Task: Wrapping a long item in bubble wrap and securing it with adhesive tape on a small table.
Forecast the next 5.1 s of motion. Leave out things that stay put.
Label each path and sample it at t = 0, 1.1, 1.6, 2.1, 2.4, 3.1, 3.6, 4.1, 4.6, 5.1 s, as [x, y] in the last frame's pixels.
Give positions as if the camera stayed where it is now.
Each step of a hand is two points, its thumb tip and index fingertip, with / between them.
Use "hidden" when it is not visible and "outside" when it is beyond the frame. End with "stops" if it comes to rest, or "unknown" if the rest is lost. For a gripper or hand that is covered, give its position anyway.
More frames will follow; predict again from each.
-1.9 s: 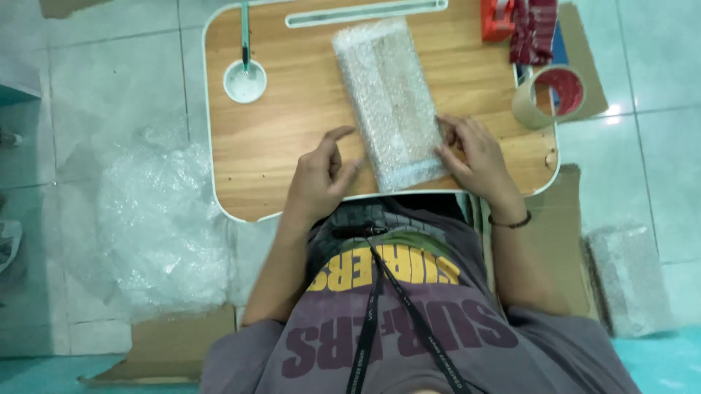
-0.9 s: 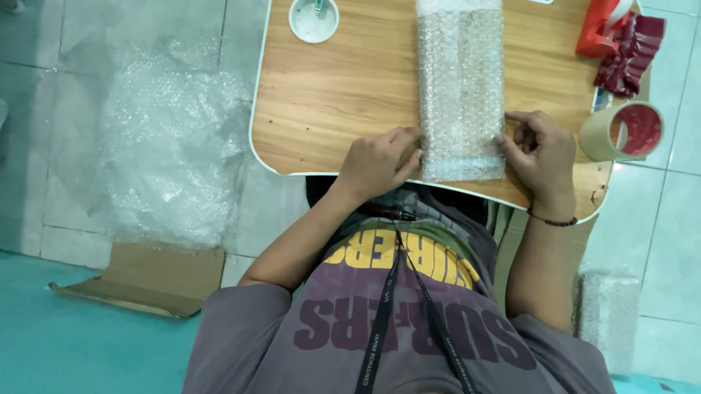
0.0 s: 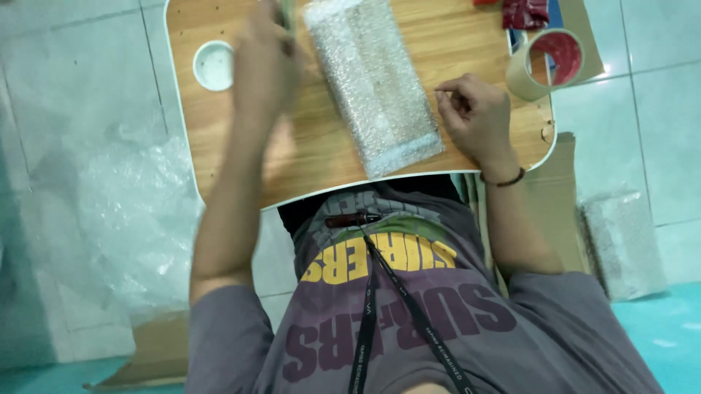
green utility knife: [287, 16] [576, 46] [547, 25] [514, 1] stops
left hand: [289, 50]/[274, 6] [301, 185]/[325, 203] [297, 180]/[334, 196] [303, 181]/[334, 196] [302, 182]/[336, 194] [324, 281]/[335, 263] [344, 113]/[311, 72] [311, 132]/[297, 128] [292, 106]/[290, 110] [321, 115]/[308, 113]
right hand: [439, 95]/[439, 92] [568, 44]/[581, 39] unknown

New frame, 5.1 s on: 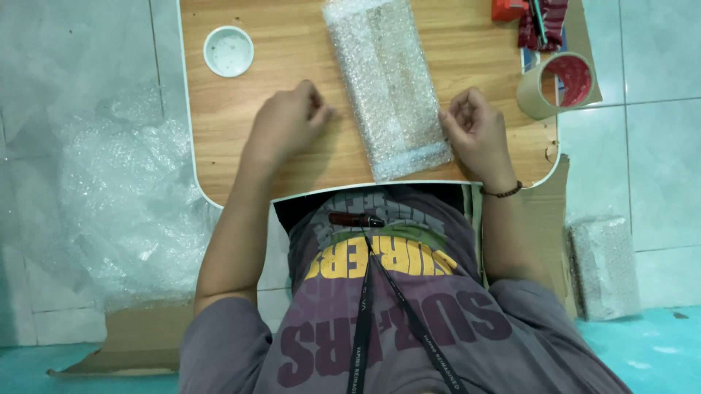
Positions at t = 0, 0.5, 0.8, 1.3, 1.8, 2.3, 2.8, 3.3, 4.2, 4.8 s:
bubble-wrapped long item: [387, 85] [387, 85] [387, 85] [382, 79] [382, 56] [382, 50] [370, 55] stops
clear tape roll with red core: [555, 84] [555, 84] [555, 84] [542, 83] [514, 110] [466, 132] [428, 180] [425, 178] [420, 179] [419, 170]
left hand: [329, 110]/[315, 106] [359, 120]/[331, 84] [372, 155]/[368, 129] [390, 173]/[382, 117] [375, 137]/[374, 86] [385, 120]/[372, 70] [414, 177]/[410, 154] [410, 175]/[404, 162] [394, 166]/[391, 167] [377, 159]/[373, 167]
right hand: [441, 110]/[451, 109] [471, 123]/[480, 99] [540, 119]/[563, 103] [525, 109]/[555, 41] [486, 137]/[515, 71] [456, 158]/[466, 105] [419, 207]/[415, 154] [417, 209]/[416, 150] [439, 169]/[437, 170] [416, 195]/[431, 176]

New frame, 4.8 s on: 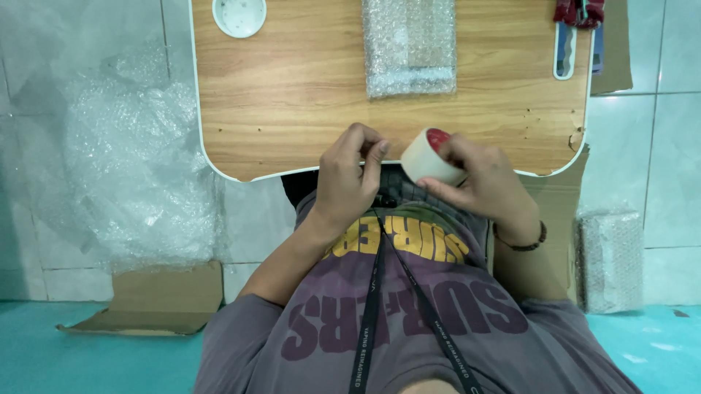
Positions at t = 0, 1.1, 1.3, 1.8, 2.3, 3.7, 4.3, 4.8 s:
clear tape roll with red core: [432, 156] [448, 140] [443, 134] [470, 117] [480, 98] [498, 98] stops
left hand: [390, 142]/[385, 150] [371, 125]/[370, 135] [361, 115]/[362, 126] [364, 107]/[360, 122] [356, 98]/[353, 108] [341, 88]/[345, 102] stops
right hand: [426, 183]/[443, 164] [448, 140]/[452, 119] [443, 156]/[466, 107] [464, 100]/[470, 71] [486, 82]/[468, 68] [470, 68]/[479, 71] [460, 68]/[482, 74] [454, 67]/[488, 77]

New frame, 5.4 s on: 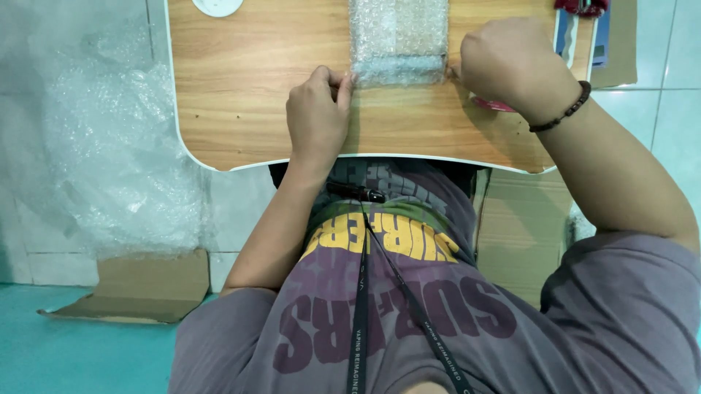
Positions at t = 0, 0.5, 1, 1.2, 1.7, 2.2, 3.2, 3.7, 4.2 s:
left hand: [351, 76]/[342, 92] [353, 81]/[342, 94] [357, 68]/[345, 79] [352, 75]/[348, 75] [338, 55]/[336, 62] [453, 54]/[453, 3] [445, 103]/[444, 68] [467, 154]/[487, 102] [464, 162]/[484, 109]
right hand: [456, 65]/[496, 68] [464, 66]/[496, 65] [464, 62]/[491, 59] [462, 63]/[492, 60] [470, 57]/[490, 57] [487, 65]/[486, 48] [498, 82]/[513, 32] unknown

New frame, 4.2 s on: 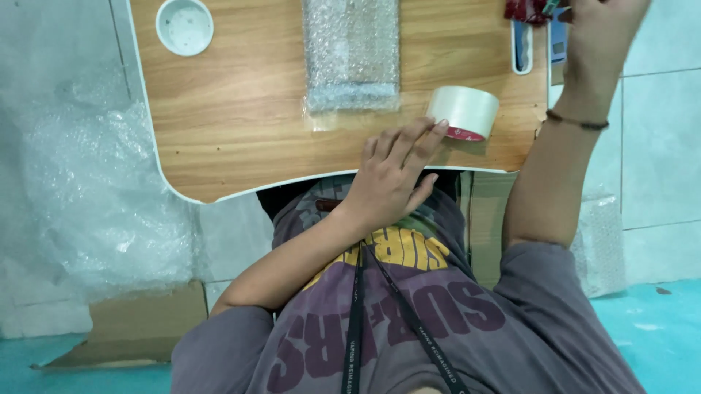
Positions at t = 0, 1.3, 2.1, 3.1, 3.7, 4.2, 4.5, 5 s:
clear tape roll with red core: [462, 113] [455, 114] [466, 119] [466, 112] [477, 98] [483, 97] [483, 99] [480, 108]
green utility knife: [551, 7] [365, 79] [405, 97] [374, 20] [372, 38] [369, 37] [388, 63] [417, 90]
left hand: [434, 171]/[444, 121] [357, 113]/[348, 102] [396, 118]/[397, 111] [381, 59]/[349, 18] [386, 56]/[351, 17] [387, 58]/[350, 17] [375, 101]/[372, 68] [411, 112]/[410, 105]
right hand: outside [426, 93]/[437, 60] [436, 88]/[442, 87] [435, 80]/[440, 80] [444, 76]/[454, 73] [442, 72]/[454, 72] [443, 78]/[452, 76] [444, 82]/[449, 79]

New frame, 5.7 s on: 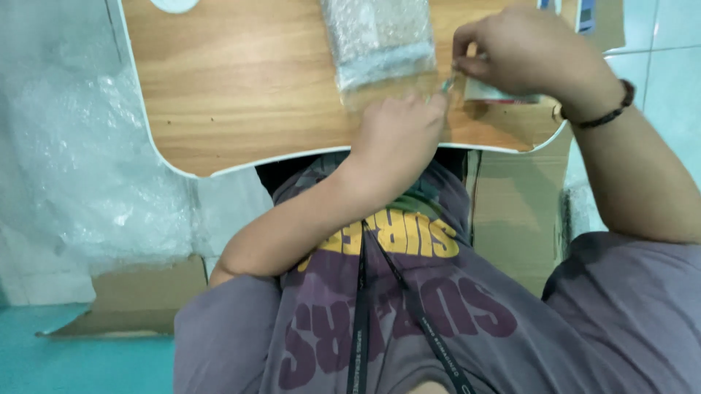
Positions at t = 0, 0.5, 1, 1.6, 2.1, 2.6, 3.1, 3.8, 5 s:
clear tape roll with red core: [503, 89] [526, 80] [516, 99] [440, 90] [442, 93] [452, 98] [447, 102] [416, 157] [412, 180]
green utility knife: [445, 86] [406, 95] [250, 40] [238, 71] stops
left hand: [426, 113]/[425, 104] [374, 135]/[385, 91] [250, 77]/[236, 42] [414, 88]/[407, 72] [414, 77]/[414, 69] [438, 86]/[439, 75] [442, 98]/[436, 65] [412, 103]/[404, 103] [401, 86]/[404, 58]
right hand: [467, 65]/[471, 60] [499, 49]/[511, 41] [508, 97]/[526, 61] [414, 112]/[444, 55] [420, 118]/[451, 41] [424, 121]/[449, 51] [423, 123]/[442, 74] [403, 191]/[414, 100] [410, 208]/[397, 109]

